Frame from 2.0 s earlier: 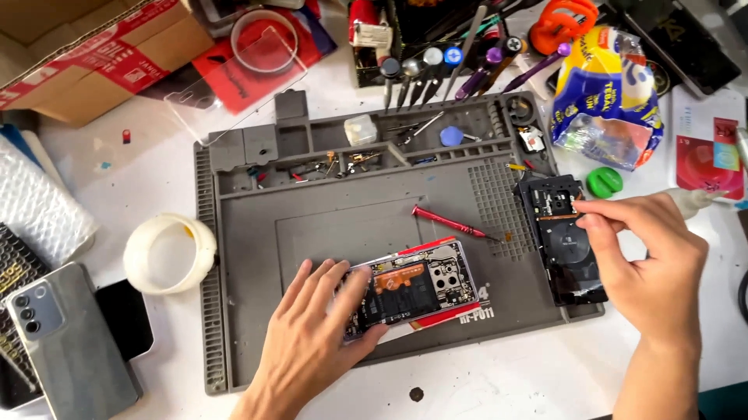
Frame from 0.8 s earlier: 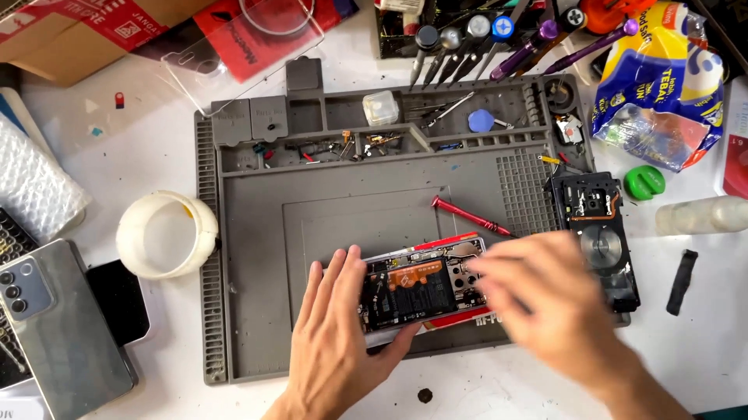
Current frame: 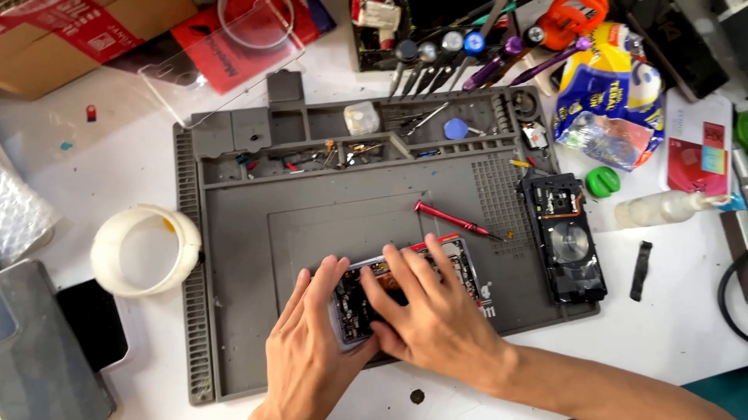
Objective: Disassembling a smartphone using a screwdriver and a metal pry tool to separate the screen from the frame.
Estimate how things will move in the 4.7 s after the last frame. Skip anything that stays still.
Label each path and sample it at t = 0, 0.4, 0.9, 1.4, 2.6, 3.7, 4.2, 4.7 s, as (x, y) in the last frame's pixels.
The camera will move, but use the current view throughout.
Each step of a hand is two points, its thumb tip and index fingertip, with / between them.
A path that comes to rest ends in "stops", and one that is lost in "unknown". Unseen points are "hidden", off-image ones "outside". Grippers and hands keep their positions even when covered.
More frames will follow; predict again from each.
opened smartphone with exposed battery: (392, 288) (394, 288) (403, 293) (412, 292) (410, 293) (404, 296) (382, 290) (365, 286)
left hand: (372, 319)/(328, 264) (373, 318)/(342, 276) (390, 332)/(358, 269) (394, 325)/(377, 272) (401, 327)/(376, 270) (397, 322)/(370, 268) unknown
right hand: (372, 320)/(366, 273) (372, 330)/(370, 269) (453, 258)/(439, 227) (506, 237)/(492, 210) (465, 275)/(455, 245) (468, 271)/(469, 239) (471, 261)/(473, 233) (464, 278)/(466, 250)

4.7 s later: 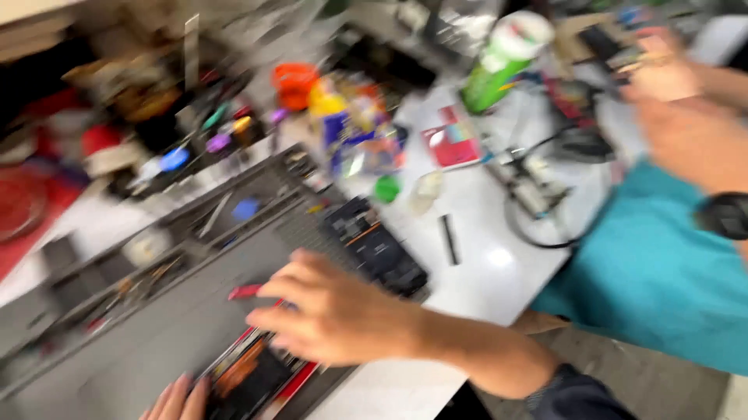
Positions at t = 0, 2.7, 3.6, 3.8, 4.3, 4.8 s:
opened smartphone with exposed battery: (251, 377) (270, 363) (256, 369) (242, 368) (259, 375) (244, 385)
flat metal pry tool: hidden hidden (223, 300) (251, 287) (247, 297) (258, 292)
white and red flat card box: (290, 388) (290, 388) (290, 388) (277, 384) (295, 390) (284, 405)
left hand: (215, 399)/(205, 377) (267, 409)/(237, 376) (245, 412)/(213, 389) (211, 419)/(215, 402) outside/(181, 394) outside/(176, 412)

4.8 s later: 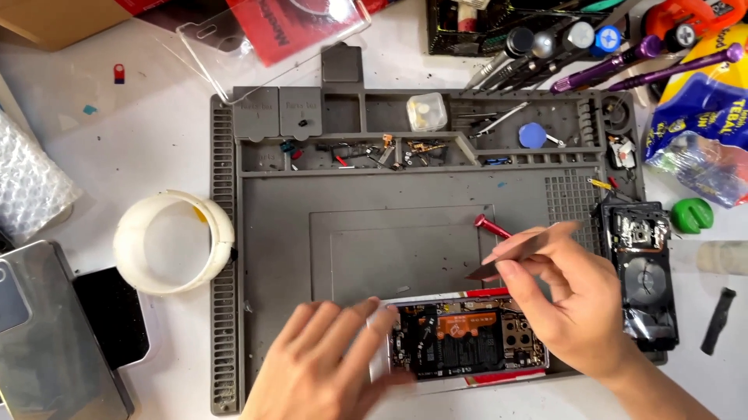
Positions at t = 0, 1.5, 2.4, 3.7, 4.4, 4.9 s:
flat metal pry tool: (522, 250) (593, 235) (474, 276) (455, 285) (459, 288) (457, 297)
left hand: (407, 370)/(387, 315) (324, 263)/(327, 257) (344, 243)/(343, 254) (342, 241)/(337, 261) (339, 241)/(336, 262) (337, 240)/(331, 260)
right hand: (507, 265)/(502, 259) (564, 246)/(562, 242) (464, 292)/(471, 292) (450, 297)/(455, 297) (448, 301)/(453, 299) (444, 301)/(449, 300)

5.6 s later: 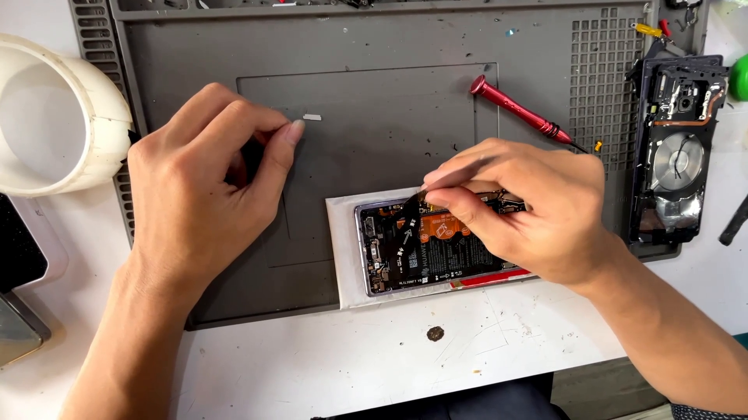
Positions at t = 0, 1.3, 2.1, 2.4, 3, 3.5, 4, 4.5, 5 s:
opened smartphone with exposed battery: (442, 244) (447, 242) (449, 244) (452, 243) stops
flat metal pry tool: (456, 178) (442, 160) (441, 148) (440, 136) (428, 126) (422, 122) stops
left hand: (285, 117)/(278, 146) (407, 308)/(373, 203) (407, 305)/(368, 207) stops
right hand: (435, 188)/(449, 188) (427, 188)/(445, 186) (423, 187)/(431, 178) (421, 196)/(429, 172) (416, 185)/(420, 158) (413, 184)/(436, 160) (411, 178)/(454, 159) (410, 183)/(442, 163) (410, 180)/(466, 154)

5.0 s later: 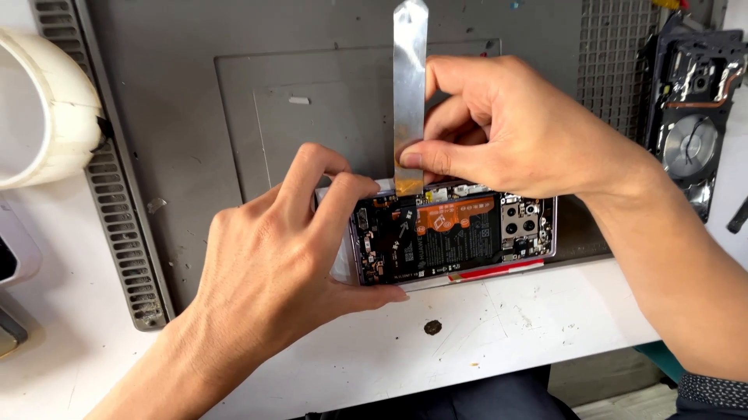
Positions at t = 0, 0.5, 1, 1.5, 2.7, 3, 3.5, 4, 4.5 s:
flat metal pry tool: (409, 96) (406, 99) (420, 95) (451, 120) (420, 95) (416, 96) (412, 97) (421, 90) (431, 57)
left hand: (401, 292)/(359, 193) (405, 292)/(363, 199) (404, 294)/(360, 198) (406, 291)/(357, 198) (409, 268)/(382, 216) (411, 274)/(383, 213) (410, 278)/(381, 213) (406, 281)/(380, 213) (422, 260)/(384, 219)
right hand: (402, 161)/(462, 132) (400, 161)/(439, 144) (409, 165)/(404, 127) (412, 179)/(435, 154) (408, 172)/(410, 137) (407, 173)/(409, 139) (403, 175)/(417, 144) (407, 168)/(406, 128) (408, 125)/(413, 96)

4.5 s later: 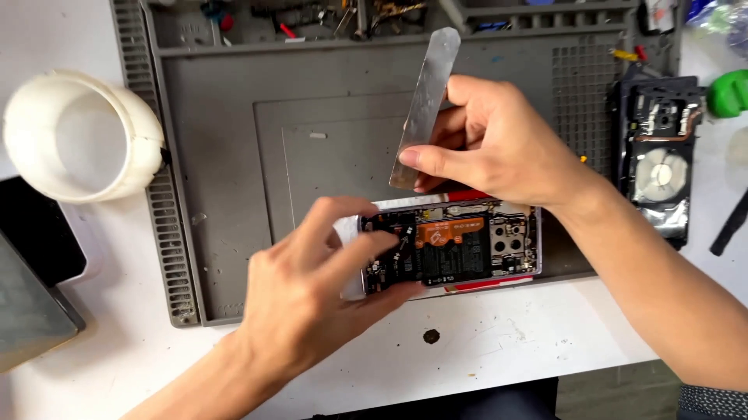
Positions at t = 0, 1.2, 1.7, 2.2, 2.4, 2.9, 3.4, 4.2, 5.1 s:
flat metal pry tool: (424, 108) (638, 107) (607, 110) (599, 117) (599, 115) (596, 114) (622, 114) (536, 139) (540, 144)
left hand: (418, 272)/(386, 236) (406, 218)/(406, 215) (412, 215)/(403, 223) (405, 211)/(396, 225) (402, 214)/(397, 227) (404, 210)/(397, 219) (331, 168)/(353, 152) (400, 307)/(380, 205) (388, 304)/(349, 257)
right hand: (406, 160)/(411, 138) (580, 153)/(568, 158) (557, 162)/(542, 168) (558, 156)/(544, 156) (558, 155)/(544, 150) (554, 156)/(538, 149) (574, 156)/(557, 155) (538, 172)/(544, 136) (400, 249)/(395, 279)

